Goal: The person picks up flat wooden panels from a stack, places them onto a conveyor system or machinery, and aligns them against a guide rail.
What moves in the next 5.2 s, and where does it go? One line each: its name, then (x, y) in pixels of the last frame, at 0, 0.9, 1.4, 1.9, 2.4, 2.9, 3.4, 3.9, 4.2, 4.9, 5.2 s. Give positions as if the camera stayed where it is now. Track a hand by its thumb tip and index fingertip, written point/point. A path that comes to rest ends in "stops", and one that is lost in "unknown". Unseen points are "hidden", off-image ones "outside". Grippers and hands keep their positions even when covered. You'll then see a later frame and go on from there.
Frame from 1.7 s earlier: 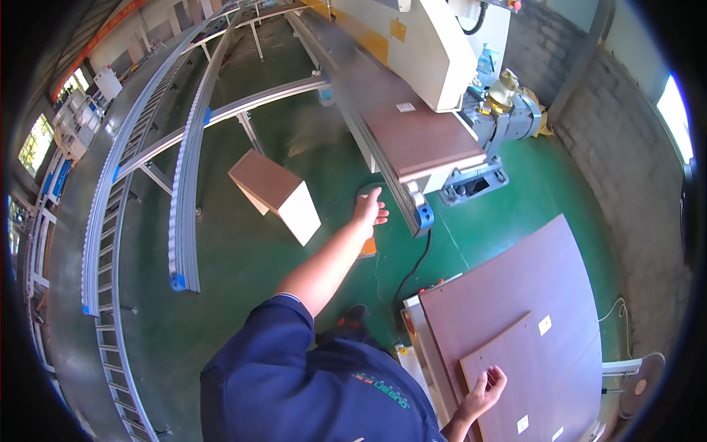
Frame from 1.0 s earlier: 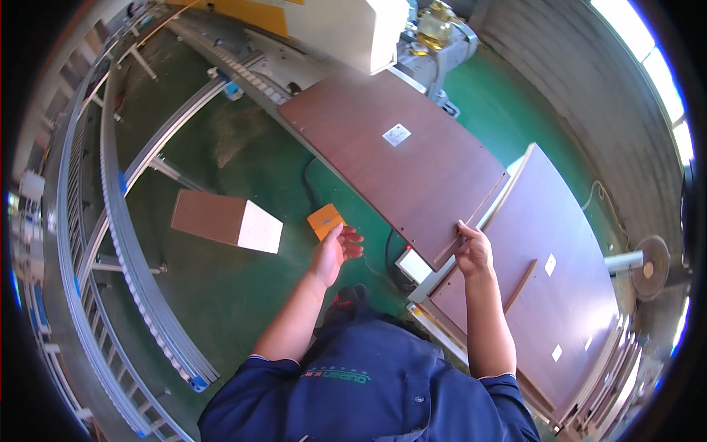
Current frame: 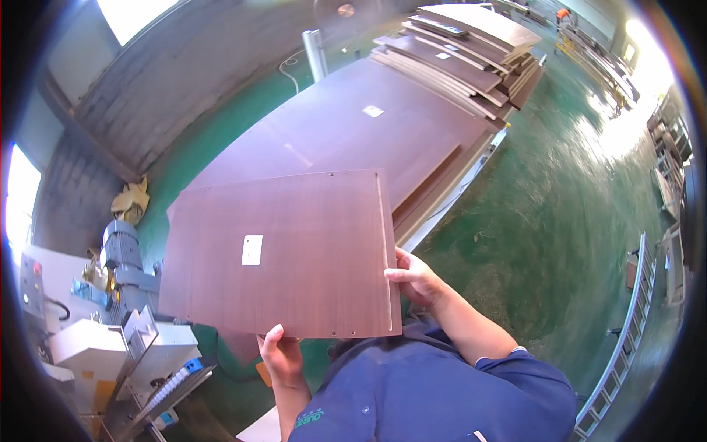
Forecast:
small grooved brown wooden panel: (274, 252) (503, 56) (508, 23) (499, 22) (492, 21) (491, 22) (501, 30) (499, 20) (482, 11) (462, 13) (462, 13)
left hand: (278, 330)/(266, 304) (465, 91)/(467, 90) (476, 42)/(478, 43) (473, 33)/(463, 35) (483, 40)/(464, 35) (474, 36)/(458, 31) (459, 31)/(457, 27) (482, 48)/(480, 41) (494, 46)/(488, 37) (497, 51)/(497, 48) (489, 61)/(490, 56)
right hand: (386, 274)/(373, 247) (548, 132)/(540, 118) (537, 61)/(529, 56) (521, 52)/(522, 58) (524, 46)/(530, 47) (530, 53)/(532, 55) (541, 60)/(535, 59) (536, 45)/(530, 43) (504, 26)/(499, 26) (462, 26)/(460, 21) (460, 24)/(458, 19)

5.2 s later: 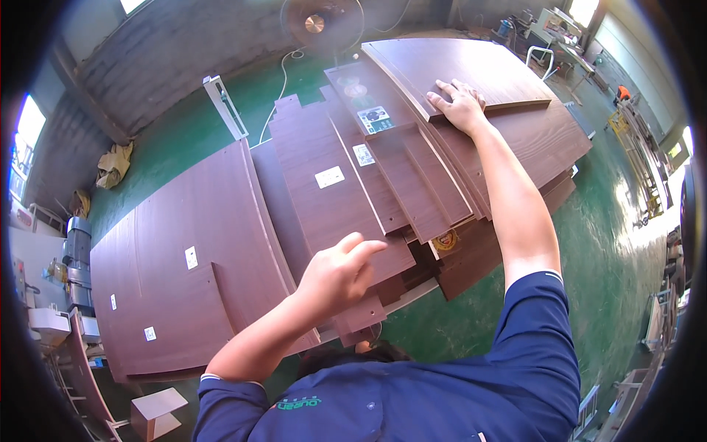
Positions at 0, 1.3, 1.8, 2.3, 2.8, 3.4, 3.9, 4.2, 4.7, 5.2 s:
small grooved brown wooden panel: (458, 70) hidden hidden (446, 61) stops
long narrow brown wooden panel: (152, 329) (154, 341) (161, 351) (176, 370) (205, 353) (561, 312) (551, 198) (496, 147) hidden hidden
left hand: (367, 263)/(381, 249) (169, 361)/(185, 377) (203, 371)/(217, 368) (186, 402)/(194, 392) (176, 369)/(186, 352) (474, 195)/(437, 188) (260, 286)/(276, 276) (224, 380)/(235, 373) (223, 438)/(231, 432) outside/(178, 441)
right hand: (430, 98)/(440, 83) (223, 305)/(206, 279) (255, 313)/(246, 286) (250, 380)/(258, 358) (331, 414)/(312, 376) (503, 355)/(522, 315) (515, 212)/(520, 205) (494, 170)/(490, 176) (208, 412)/(199, 402) (135, 400)/(137, 399)

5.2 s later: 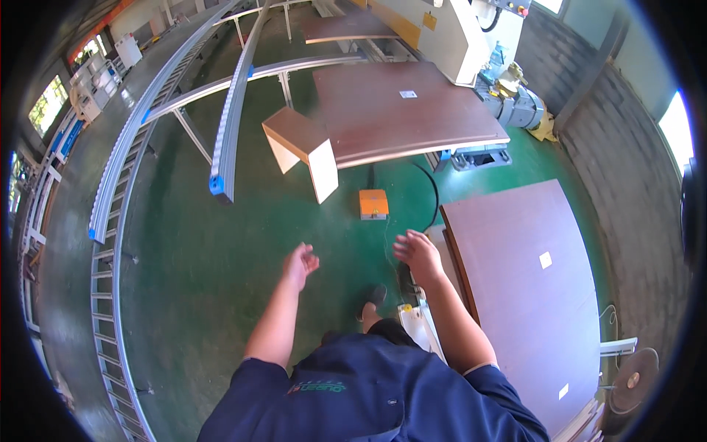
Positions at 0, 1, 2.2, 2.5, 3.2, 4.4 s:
large brown wooden panel: (398, 105) (415, 138) (519, 371) (540, 405) (552, 389) (560, 391)
left hand: (302, 244)/(310, 249) (323, 108)/(337, 120) (407, 357)/(401, 365) (458, 383)/(486, 362) unknown
right hand: (411, 235)/(406, 230) (411, 220)/(409, 218) outside outside outside outside

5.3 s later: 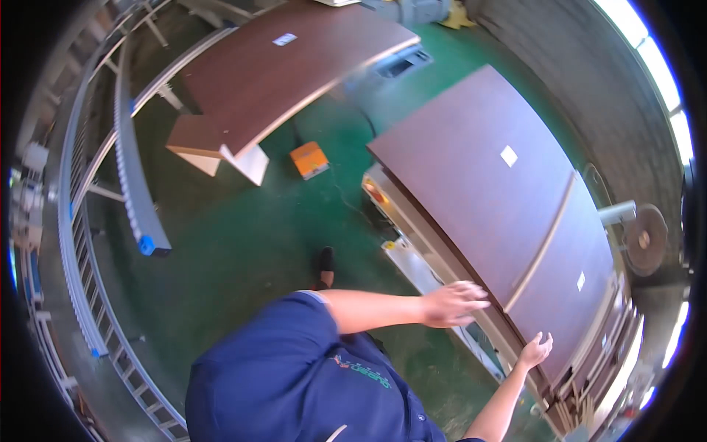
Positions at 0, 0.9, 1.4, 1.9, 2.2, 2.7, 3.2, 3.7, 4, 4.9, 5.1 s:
large brown wooden panel: (572, 282) (572, 277) (572, 277) (572, 277) (572, 277) (572, 277) (572, 277) (572, 277) (572, 277) (553, 271) (554, 272)
large brown wooden panel: (282, 57) (253, 60) (296, 86) (354, 107) (385, 133) (460, 175) (494, 168) (494, 163) (491, 169) (454, 146) (458, 148)
left hand: (469, 319)/(485, 303) (233, 147)/(237, 144) (192, 110)/(182, 115) (238, 93)/(230, 109) (262, 107)/(253, 123) (336, 150)/(321, 135) (394, 130)/(375, 121) (400, 127)/(380, 118) (401, 127)/(382, 113) (395, 96)/(368, 93) (399, 98)/(372, 93)
right hand: (542, 334)/(550, 334) (281, 141)/(281, 143) (360, 188)/(355, 188) (402, 222)/(394, 219) (422, 270)/(414, 264) (432, 306)/(452, 299) (482, 269)/(495, 263) (489, 273)/(500, 269) (534, 323)/(542, 327) (569, 337)/(570, 347) (567, 337)/(569, 347)

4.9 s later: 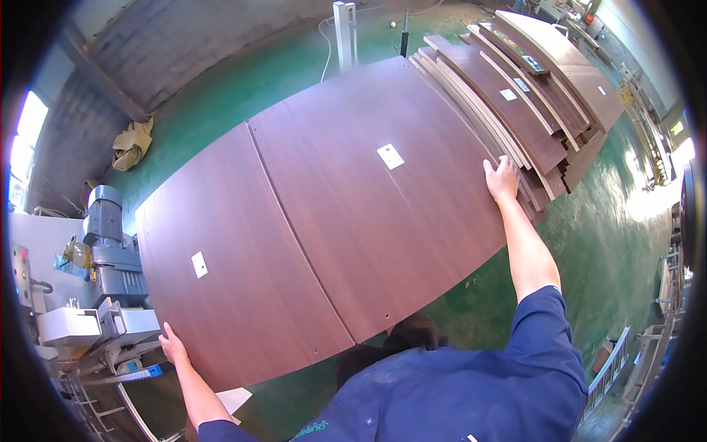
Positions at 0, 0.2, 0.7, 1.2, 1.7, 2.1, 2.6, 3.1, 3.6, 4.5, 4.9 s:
left hand: (165, 323)/(164, 334) (166, 323)/(164, 334) (167, 320)/(164, 331) (180, 309)/(161, 310) (219, 298)/(199, 286) (217, 298)/(197, 286) (211, 301)/(195, 289) unknown
right hand: (487, 162)/(503, 158) (485, 164)/(502, 160) (489, 163)/(505, 158) (476, 157)/(489, 142) (445, 163)/(448, 145) (446, 162)/(449, 144) (436, 168)/(442, 148) stops

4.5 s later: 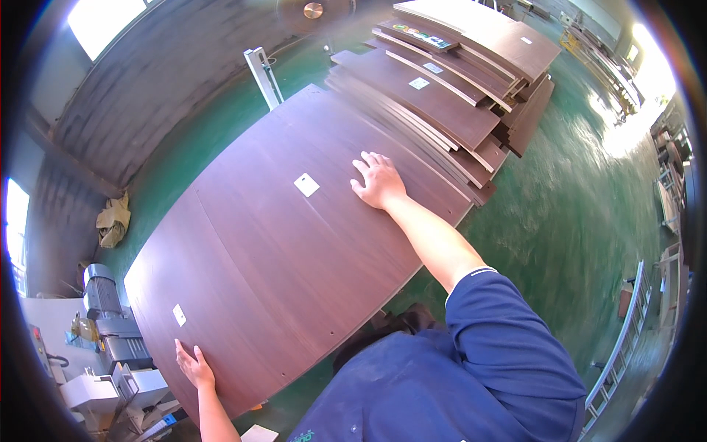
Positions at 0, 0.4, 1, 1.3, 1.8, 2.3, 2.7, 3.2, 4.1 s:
right hand: (355, 181)/(359, 160) (358, 177)/(359, 157) (366, 169)/(366, 150) (368, 167)/(369, 150) unknown

